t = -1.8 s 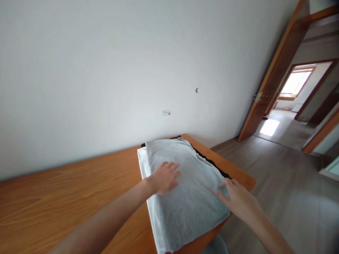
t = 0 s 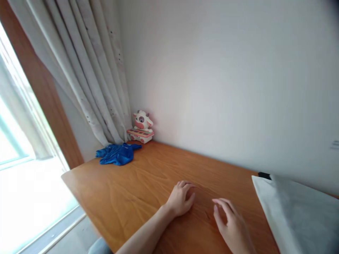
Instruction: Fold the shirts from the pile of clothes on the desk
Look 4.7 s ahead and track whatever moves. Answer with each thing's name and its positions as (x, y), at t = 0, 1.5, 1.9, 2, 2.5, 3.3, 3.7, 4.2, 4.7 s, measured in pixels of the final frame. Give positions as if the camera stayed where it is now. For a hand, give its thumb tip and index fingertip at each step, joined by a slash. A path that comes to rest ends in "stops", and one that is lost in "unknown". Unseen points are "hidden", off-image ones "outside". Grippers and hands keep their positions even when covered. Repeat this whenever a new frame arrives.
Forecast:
blue marathon T-shirt: (118, 153) (118, 153) (118, 153) (118, 153) (123, 158) (199, 200) (199, 200) (201, 201) (204, 200)
left hand: (194, 196)/(197, 188) (132, 168)/(129, 165) (137, 172)/(132, 166) (137, 172)/(133, 166) (145, 175)/(144, 167) (197, 211)/(201, 200) (193, 202)/(194, 200) (186, 190)/(183, 181) (181, 183)/(178, 176)

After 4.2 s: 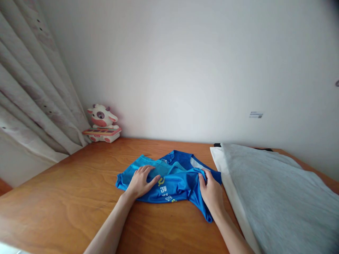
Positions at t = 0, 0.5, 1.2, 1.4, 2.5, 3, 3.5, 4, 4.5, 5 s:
blue marathon T-shirt: (172, 181) (175, 179) (174, 180) (175, 180) (177, 188) (174, 187) (169, 186) (162, 182) (165, 191) (169, 192)
left hand: (160, 176)/(157, 169) (154, 172)/(151, 166) (153, 166)/(153, 166) (151, 164)/(151, 165) (162, 178)/(160, 171) (161, 179)/(164, 171) (162, 180)/(159, 170) (159, 183)/(160, 170) (168, 202)/(178, 189) (174, 199)/(181, 183)
right hand: (201, 173)/(200, 171) (211, 173)/(212, 169) (205, 171)/(201, 170) (207, 168)/(202, 170) (186, 179)/(188, 194) (186, 186)/(185, 186) (186, 184)/(184, 182) (185, 180)/(187, 175) (188, 182)/(186, 178) (201, 176)/(206, 165)

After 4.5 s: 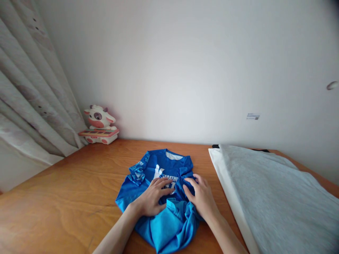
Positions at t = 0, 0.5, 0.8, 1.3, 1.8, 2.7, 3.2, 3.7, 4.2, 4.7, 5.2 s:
blue marathon T-shirt: (163, 195) (168, 196) stops
left hand: (167, 205)/(177, 191) (173, 202)/(179, 185) (166, 188)/(167, 177) (168, 192)/(168, 178) unknown
right hand: (186, 185)/(185, 180) (200, 178)/(205, 167) (198, 180)/(198, 175) (194, 180)/(195, 174) (211, 172)/(209, 169) (205, 175)/(208, 172) (206, 176)/(203, 173) (201, 177)/(200, 174) (200, 181)/(199, 174) stops

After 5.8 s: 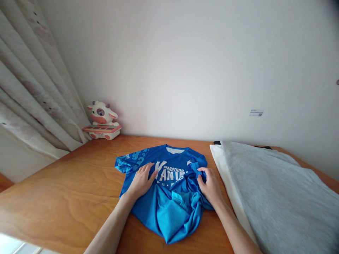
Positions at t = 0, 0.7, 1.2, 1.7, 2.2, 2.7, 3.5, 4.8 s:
blue marathon T-shirt: (168, 189) (168, 189) (177, 188) stops
left hand: (154, 170)/(153, 164) (156, 176)/(155, 169) (169, 186)/(166, 173) (127, 168)/(125, 170) (133, 170)/(131, 173) (120, 160)/(119, 164) (118, 163)/(117, 162) (140, 172)/(142, 165)
right hand: (200, 175)/(198, 170) (196, 175)/(197, 171) (215, 181)/(210, 174) (199, 176)/(196, 174) (199, 177)/(197, 175) (198, 178)/(197, 176) stops

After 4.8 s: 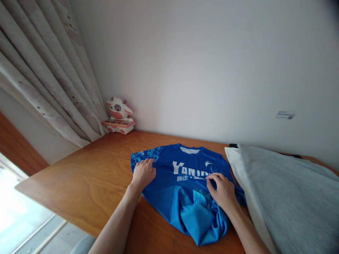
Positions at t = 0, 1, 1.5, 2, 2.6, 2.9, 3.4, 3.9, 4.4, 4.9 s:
blue marathon T-shirt: (187, 188) (186, 189) (186, 189) (185, 189) (183, 184) (177, 181) (175, 178) (173, 181) (178, 181) (181, 170)
left hand: (151, 167)/(154, 160) (136, 161)/(135, 161) (138, 157)/(137, 159) (141, 161)/(144, 154) (162, 156)/(157, 149) (154, 156)/(150, 148) (183, 167)/(181, 161) (189, 180)/(188, 166) (177, 165)/(172, 156) (184, 158)/(178, 151)
right hand: (209, 180)/(207, 179) (209, 180)/(206, 180) (209, 180)/(206, 179) (208, 180)/(205, 180) (208, 178)/(205, 176) (209, 176)/(208, 173) (211, 178)/(211, 173) (203, 170)/(202, 166) (193, 168)/(197, 161) (198, 159)/(200, 154)

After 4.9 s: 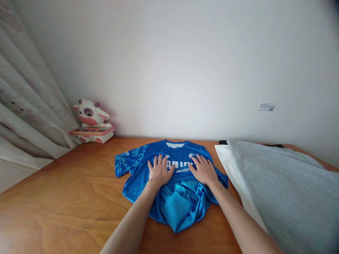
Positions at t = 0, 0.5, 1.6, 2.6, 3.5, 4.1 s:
blue marathon T-shirt: (173, 179) (174, 175) (178, 173) (173, 176) (175, 172) (176, 173)
left hand: (174, 165)/(167, 157) (175, 162)/(168, 154) (181, 195)/(182, 182) (161, 194)/(162, 178) (161, 192)/(156, 168) (147, 171)/(143, 178)
right hand: (190, 164)/(192, 157) (192, 158)/(194, 155) (193, 187)/(192, 184) (224, 174)/(221, 172) (204, 187)/(213, 170) (219, 177)/(220, 179)

